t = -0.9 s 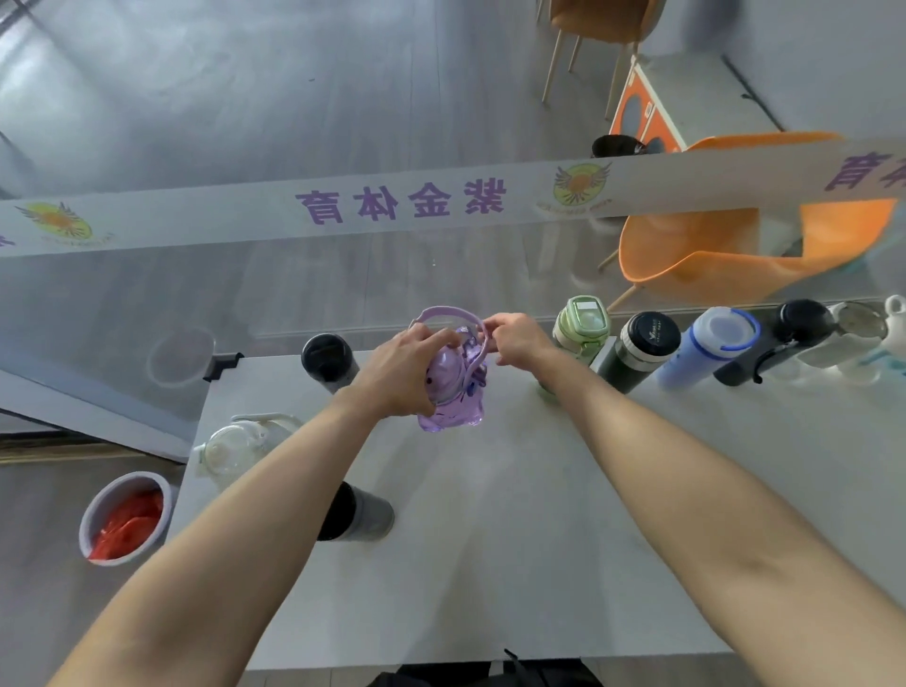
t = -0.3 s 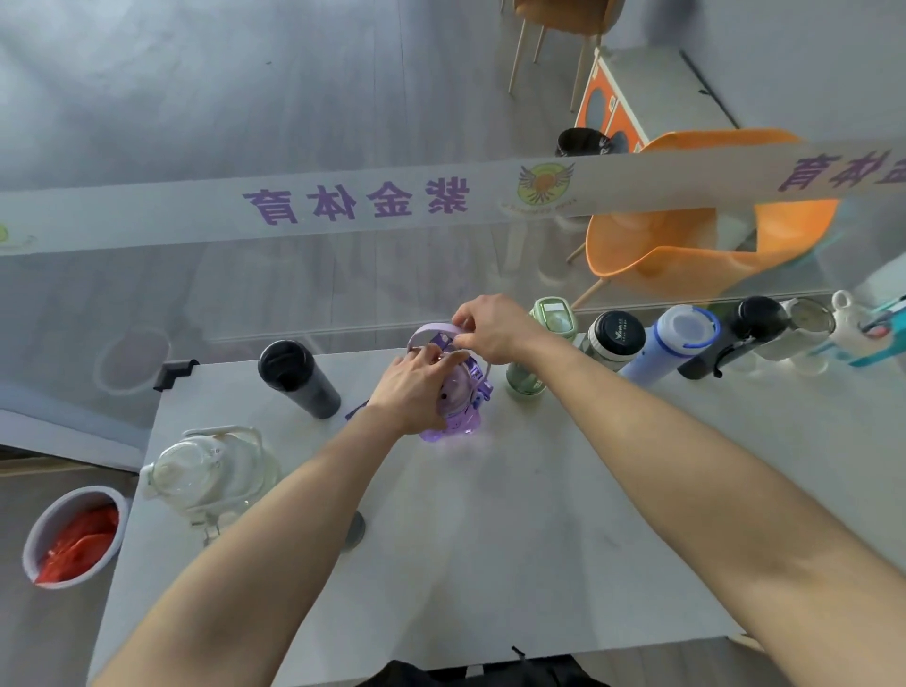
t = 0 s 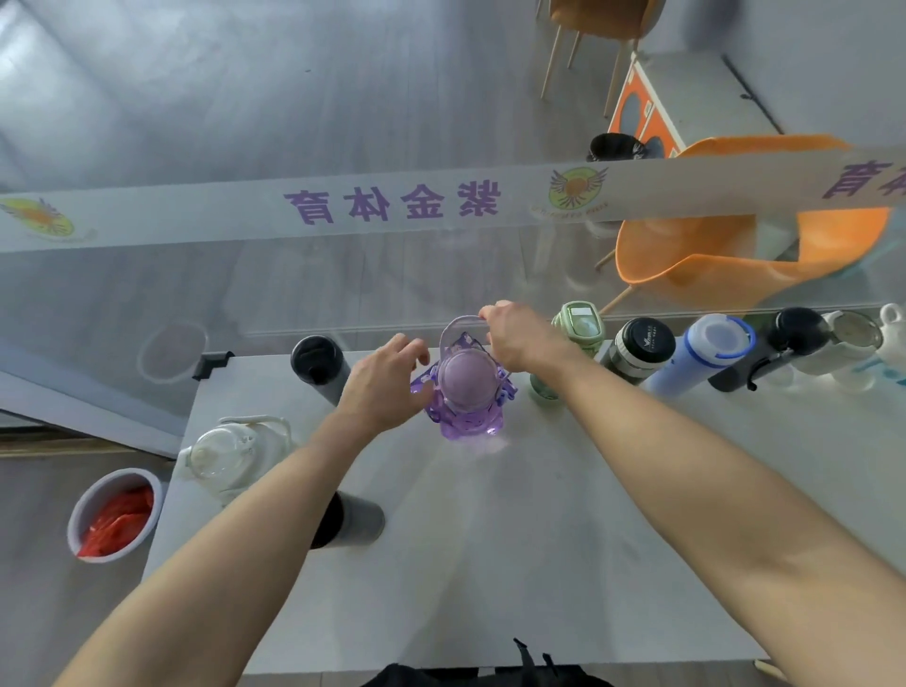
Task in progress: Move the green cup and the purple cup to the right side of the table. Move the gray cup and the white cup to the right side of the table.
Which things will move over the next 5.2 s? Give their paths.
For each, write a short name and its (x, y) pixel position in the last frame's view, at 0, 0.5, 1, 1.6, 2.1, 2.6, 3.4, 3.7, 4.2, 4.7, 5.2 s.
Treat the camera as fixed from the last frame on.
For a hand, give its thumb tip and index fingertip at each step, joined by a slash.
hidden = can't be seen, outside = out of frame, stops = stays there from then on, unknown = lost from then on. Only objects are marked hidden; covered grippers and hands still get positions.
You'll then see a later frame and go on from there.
purple bottle with handle and strap: (467, 391) (464, 389) (470, 376) (468, 371) (469, 373) (481, 362) (476, 372) stops
dark gray tumbler: (323, 368) (323, 368) (323, 368) (323, 368) (323, 368) (323, 368) (315, 377) (319, 384) (377, 384) (383, 384) (386, 384)
white translucent jug bottle: (235, 456) (235, 456) (235, 456) (235, 456) (235, 456) (235, 456) (233, 448) (219, 415) (237, 391) (257, 394) (311, 385)
left hand: (430, 383)/(421, 363) (407, 390)/(411, 395) (449, 335)/(469, 342) (445, 327)/(458, 310) (440, 340)/(443, 324) (327, 345)/(338, 339) (243, 485)/(242, 402) (234, 441)/(224, 369) (256, 425)/(236, 351) (270, 426)/(252, 358) (313, 417)/(305, 345)
right hand: (492, 336)/(491, 327) (442, 403)/(486, 348) (449, 382)/(483, 338) (455, 373)/(499, 325) (470, 382)/(497, 327) (417, 403)/(423, 396) (300, 392)/(323, 337) (306, 398)/(324, 343) (365, 399)/(386, 346) (366, 406)/(402, 329) (380, 417)/(425, 357)

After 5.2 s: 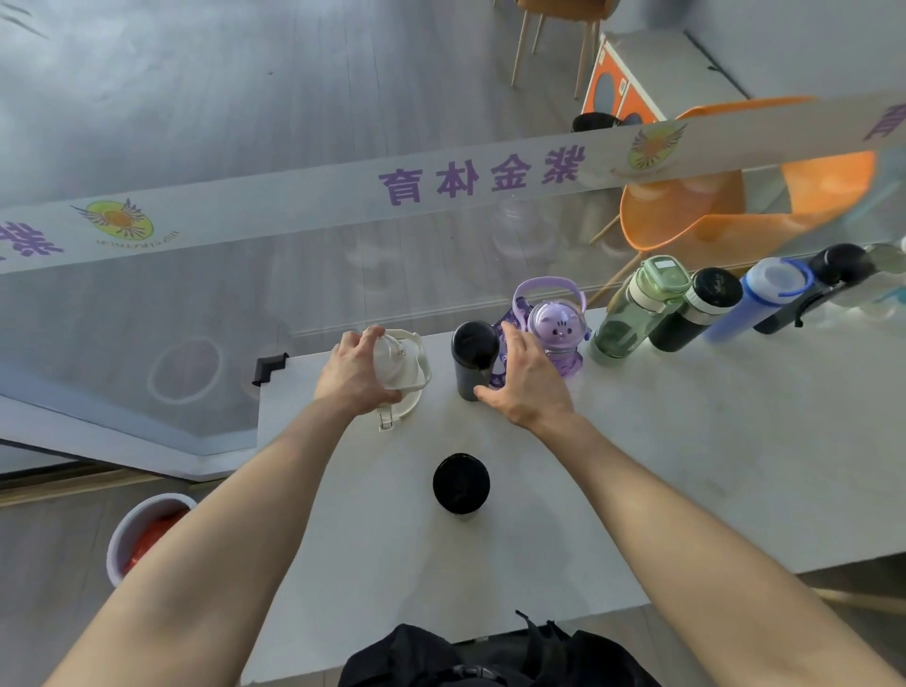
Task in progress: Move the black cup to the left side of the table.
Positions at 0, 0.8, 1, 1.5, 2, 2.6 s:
black thermos cup: (462, 486) (462, 486) (457, 486) (307, 457) (297, 389) (291, 383)
left hand: (404, 399)/(383, 330) (491, 509)/(464, 432) (461, 516)/(450, 465) (312, 477)/(284, 433) (302, 400)/(268, 352) (294, 404)/(240, 336)
right hand: (477, 389)/(509, 328) (516, 448)/(521, 420) (512, 454)/(517, 425) (423, 459)/(432, 430) (411, 463)/(422, 433) (420, 458)/(430, 430)

